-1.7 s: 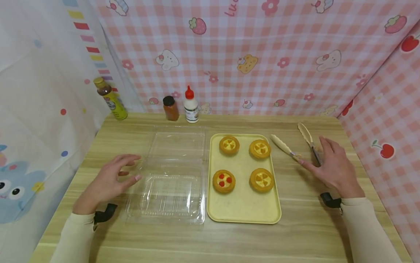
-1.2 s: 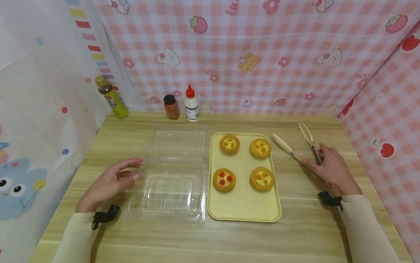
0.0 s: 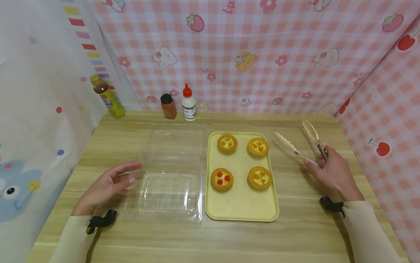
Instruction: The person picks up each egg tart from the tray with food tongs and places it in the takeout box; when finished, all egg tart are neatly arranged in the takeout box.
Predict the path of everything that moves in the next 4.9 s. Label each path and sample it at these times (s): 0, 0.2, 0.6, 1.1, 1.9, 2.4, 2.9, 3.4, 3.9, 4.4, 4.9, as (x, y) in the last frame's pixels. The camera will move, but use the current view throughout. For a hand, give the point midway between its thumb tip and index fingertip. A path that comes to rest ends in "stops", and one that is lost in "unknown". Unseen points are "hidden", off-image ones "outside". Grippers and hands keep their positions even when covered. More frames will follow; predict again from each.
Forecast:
metal food tongs with cream tips: (306, 147) (307, 147) (300, 156) (292, 170) (287, 186) (286, 186) (283, 182) (271, 171) (250, 163) (228, 159) (201, 163)
egg tart with yellow fruit: (259, 178) (259, 178) (259, 178) (259, 178) (259, 178) (259, 178) (257, 173) (243, 164) (222, 159) (199, 158) (174, 165)
right hand: (308, 153) (309, 158) (303, 166) (297, 177) (294, 189) (293, 189) (290, 185) (278, 174) (258, 166) (235, 160) (209, 162)

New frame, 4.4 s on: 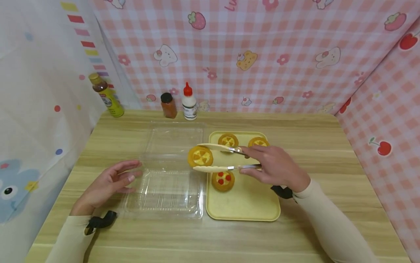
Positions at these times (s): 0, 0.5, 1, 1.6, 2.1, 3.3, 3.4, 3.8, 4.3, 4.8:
metal food tongs with cream tips: (230, 159) (202, 162) (183, 176) (175, 184) (173, 187) (189, 169) (194, 168) (213, 164) (236, 168) (247, 178)
egg tart with yellow fruit: (200, 158) (175, 165) (156, 181) (151, 193) (147, 197) stops
right hand: (237, 160) (211, 162) (192, 172) (185, 180) (181, 183) (198, 168) (202, 166) (220, 163) (241, 171) (253, 178)

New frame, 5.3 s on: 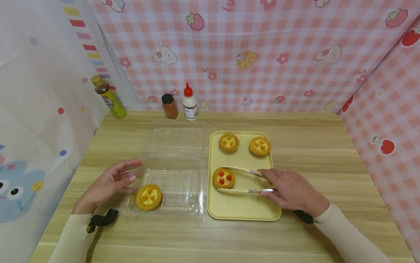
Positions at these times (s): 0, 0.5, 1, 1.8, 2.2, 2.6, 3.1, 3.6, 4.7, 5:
metal food tongs with cream tips: (250, 181) (250, 178) (243, 172) (219, 166) (209, 165) (199, 169) (192, 171) (189, 173) (197, 166) (207, 162)
egg tart with red strawberries: (224, 179) (222, 175) (214, 169) (191, 165) (180, 167) (172, 171) (167, 174) (165, 176) stops
right hand: (256, 181) (256, 178) (249, 174) (227, 167) (216, 166) (206, 167) (199, 170) (196, 172) (206, 166) (217, 165)

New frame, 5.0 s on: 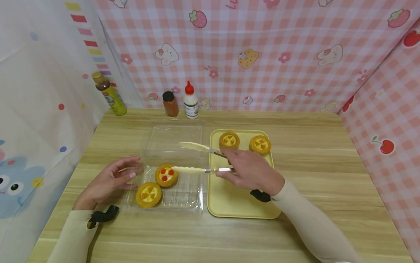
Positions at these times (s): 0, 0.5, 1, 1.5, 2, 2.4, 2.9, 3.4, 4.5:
metal food tongs with cream tips: (208, 160) (235, 153) (261, 150) (279, 153) (281, 154) (281, 154) (280, 154) (273, 155) (235, 164)
egg tart with yellow fruit: (260, 145) (260, 145) (260, 145) (260, 145) (260, 145) (260, 146) (258, 144) (250, 146) (206, 161)
right hand: (217, 163) (243, 158) (267, 155) (284, 158) (287, 162) (287, 162) (284, 159) (278, 160) (240, 167)

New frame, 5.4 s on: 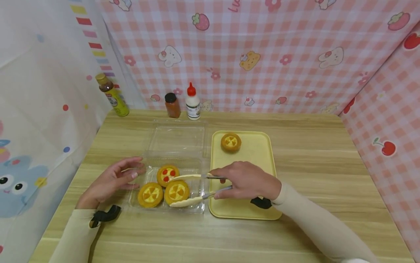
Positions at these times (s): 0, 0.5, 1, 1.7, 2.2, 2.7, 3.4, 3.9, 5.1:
metal food tongs with cream tips: (203, 187) (201, 187) (201, 183) (228, 158) (248, 147) (252, 151) (252, 151) (246, 154) (215, 172)
egg tart with yellow fruit: (231, 142) (231, 142) (231, 142) (231, 142) (231, 142) (231, 142) (230, 141) (221, 144) (188, 168)
right hand: (210, 184) (207, 183) (208, 180) (233, 159) (251, 152) (255, 154) (256, 154) (251, 157) (221, 172)

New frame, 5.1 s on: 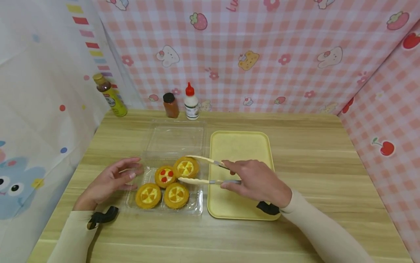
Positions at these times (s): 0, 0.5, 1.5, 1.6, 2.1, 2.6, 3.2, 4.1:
metal food tongs with cream tips: (213, 172) (209, 175) (204, 171) (203, 169) (217, 163) (242, 153) (282, 152) (302, 157)
right hand: (220, 173) (217, 175) (210, 171) (209, 170) (222, 165) (247, 159) (285, 159) (303, 167)

